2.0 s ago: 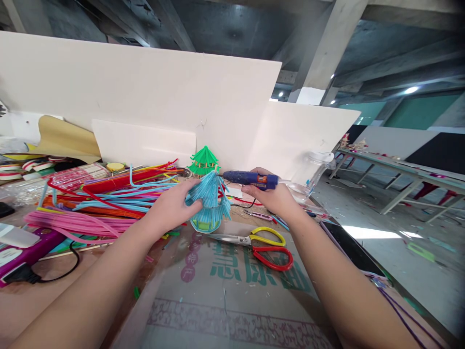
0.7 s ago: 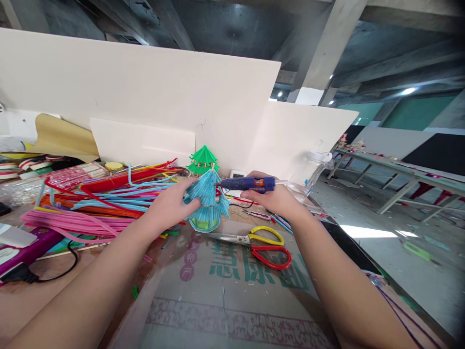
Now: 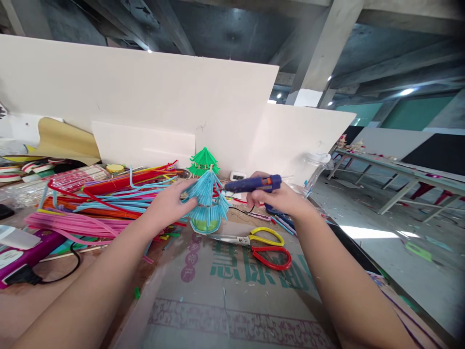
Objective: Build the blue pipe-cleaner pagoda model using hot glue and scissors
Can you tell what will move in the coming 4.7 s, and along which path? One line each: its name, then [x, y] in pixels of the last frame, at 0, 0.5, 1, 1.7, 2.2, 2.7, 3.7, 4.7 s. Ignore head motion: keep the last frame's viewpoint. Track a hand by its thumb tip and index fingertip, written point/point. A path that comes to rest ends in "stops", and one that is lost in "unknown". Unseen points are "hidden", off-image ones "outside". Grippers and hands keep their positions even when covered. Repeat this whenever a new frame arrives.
blue pipe-cleaner pagoda: [207, 203] [206, 203] [206, 203] [206, 203] [210, 204] [208, 205] [209, 206] [205, 212]
dark blue hot glue gun: [256, 184] [249, 184] [244, 184] [247, 187] stops
light blue pipe cleaner: hidden [164, 243] [187, 239] [233, 216] [242, 213] [239, 226] [241, 230] [233, 245]
left hand: [197, 197]/[199, 180] [177, 169]/[183, 164] [191, 171]/[196, 170] [204, 162]/[206, 158] [207, 192]/[206, 176] [202, 196]/[207, 169] [205, 198]/[211, 176] [212, 189]/[208, 183]
right hand: [250, 193]/[247, 192] [246, 188]/[249, 188] [251, 184]/[257, 178] [225, 197]/[226, 205] [232, 196]/[232, 202] [224, 202]/[228, 210] [223, 206]/[227, 214] [212, 215]/[218, 216]

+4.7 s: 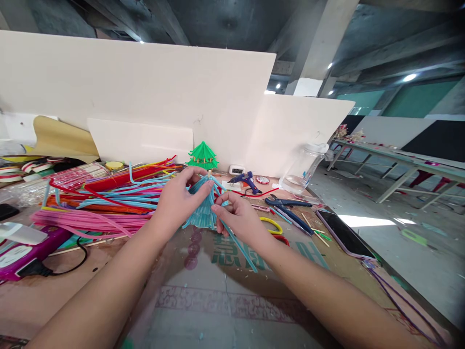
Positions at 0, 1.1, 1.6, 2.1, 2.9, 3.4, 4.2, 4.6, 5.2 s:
blue pipe-cleaner pagoda: [204, 204] [199, 201] [200, 201] [205, 197] [206, 198] [205, 198] [215, 205] [215, 199] [212, 197]
light blue pipe cleaner: [232, 234] [210, 226] [211, 226] [215, 223] [211, 224] [212, 225] [203, 229] [211, 223] [210, 217]
left hand: [210, 181]/[206, 176] [203, 177]/[200, 174] [204, 177]/[200, 174] [211, 188]/[206, 170] [211, 188]/[206, 172] [212, 189]/[206, 172] [218, 189]/[217, 180] [212, 185]/[215, 171] [213, 192]/[207, 168]
right hand: [211, 206]/[217, 207] [204, 215]/[210, 217] [206, 214]/[212, 219] [216, 206]/[217, 212] [208, 218]/[214, 229] [210, 217]/[215, 228] [226, 194]/[221, 185] [228, 193]/[226, 184] [226, 198]/[219, 184]

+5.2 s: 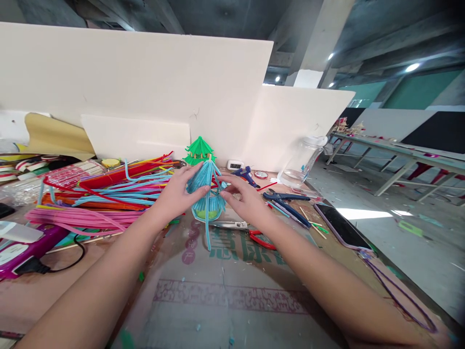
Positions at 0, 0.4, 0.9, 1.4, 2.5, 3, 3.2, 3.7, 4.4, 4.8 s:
red and yellow handled scissors: [248, 228] [248, 228] [248, 228] [248, 228] [248, 228] [248, 228] [248, 228] [248, 228] [254, 233] [263, 232]
light blue pipe cleaner: [207, 212] [208, 211] [211, 216] [209, 214] [211, 212] [210, 212] [208, 211] [212, 212] [212, 214] [217, 214]
left hand: [209, 187]/[203, 163] [205, 183]/[203, 163] [204, 183]/[200, 163] [209, 185]/[203, 164] [213, 190]/[205, 165] [211, 186]/[207, 165] [205, 183]/[204, 164] [189, 171]/[191, 165] [197, 190]/[188, 204] [203, 196]/[194, 206]
right hand: [223, 192]/[216, 179] [223, 188]/[223, 192] [210, 203]/[213, 211] [207, 205]/[210, 214] [211, 196]/[213, 200] [210, 196]/[214, 203] [213, 195]/[214, 205] [231, 205]/[233, 209] [277, 237]/[250, 227] [278, 237]/[256, 224]

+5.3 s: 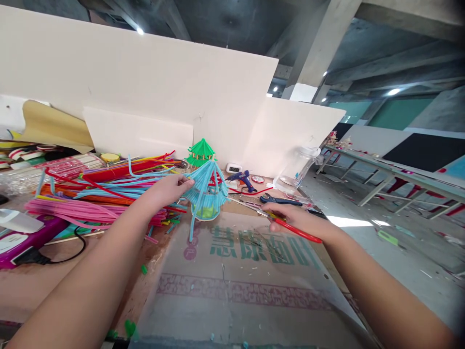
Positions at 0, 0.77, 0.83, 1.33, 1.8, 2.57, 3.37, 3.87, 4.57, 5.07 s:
blue pipe-cleaner pagoda: [208, 191] [214, 193] [214, 192] [215, 191] [215, 190] [213, 189] [220, 193] [216, 191] [220, 191] [227, 192]
red and yellow handled scissors: [258, 227] [250, 215] [250, 215] [252, 214] [247, 219] [250, 224] stops
light blue pipe cleaner: [195, 207] [208, 212] [210, 210] [208, 214] [200, 245] [209, 238] [223, 226] [217, 229] [217, 229] [255, 203]
left hand: [197, 182]/[189, 191] [201, 198]/[197, 190] [202, 199]/[197, 190] [204, 197]/[198, 190] [203, 194]/[198, 189] [193, 187]/[197, 172] [210, 194]/[204, 180] [196, 182]/[197, 173] [226, 165]/[223, 160] [233, 165]/[228, 165]

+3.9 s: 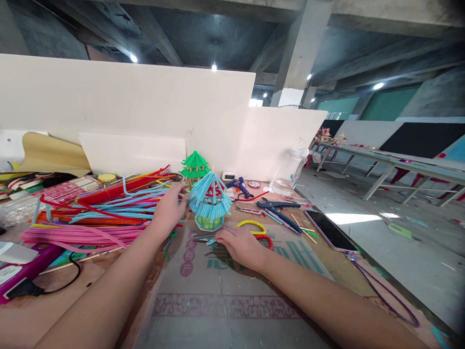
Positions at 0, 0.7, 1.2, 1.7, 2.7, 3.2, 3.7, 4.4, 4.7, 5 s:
blue pipe-cleaner pagoda: [209, 202] [212, 202] [219, 202] stops
light blue pipe cleaner: [211, 241] [212, 240] [247, 209] [247, 205] [249, 201] [249, 206] [245, 211] [246, 219] stops
left hand: [188, 195]/[189, 186] [214, 176]/[212, 171] [221, 175]/[217, 175] [223, 176]/[221, 176] [221, 174]/[216, 179] [211, 170]/[215, 170] [224, 177]/[220, 177] [221, 175]/[220, 178] [222, 184]/[222, 177] [224, 184]/[223, 177]
right hand: [221, 238]/[218, 242] [219, 243]/[219, 243] [240, 200]/[241, 206] [240, 201]/[243, 207] [244, 197]/[245, 202] [242, 201]/[246, 207] [243, 207]/[245, 210] [251, 198]/[251, 204] [255, 209]/[249, 203] [251, 214]/[249, 213]

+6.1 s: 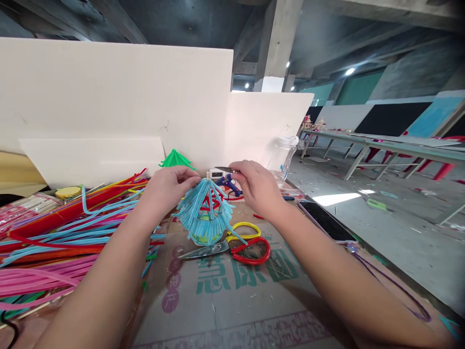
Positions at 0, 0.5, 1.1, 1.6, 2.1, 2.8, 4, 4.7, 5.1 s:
small metal thread snips: [227, 170] [247, 162] [229, 181] [222, 185] [222, 184] [222, 184] [222, 184] [229, 182] [222, 184]
left hand: [201, 178]/[198, 181] [182, 162]/[182, 174] [194, 172]/[190, 173] [213, 195]/[214, 183] stops
right hand: [232, 174]/[226, 171] [250, 170]/[245, 161] [231, 185]/[229, 180] [226, 191]/[224, 184] [228, 191]/[227, 185] [231, 190]/[226, 185] [230, 191]/[226, 185] [233, 187]/[230, 180] [229, 191]/[226, 185]

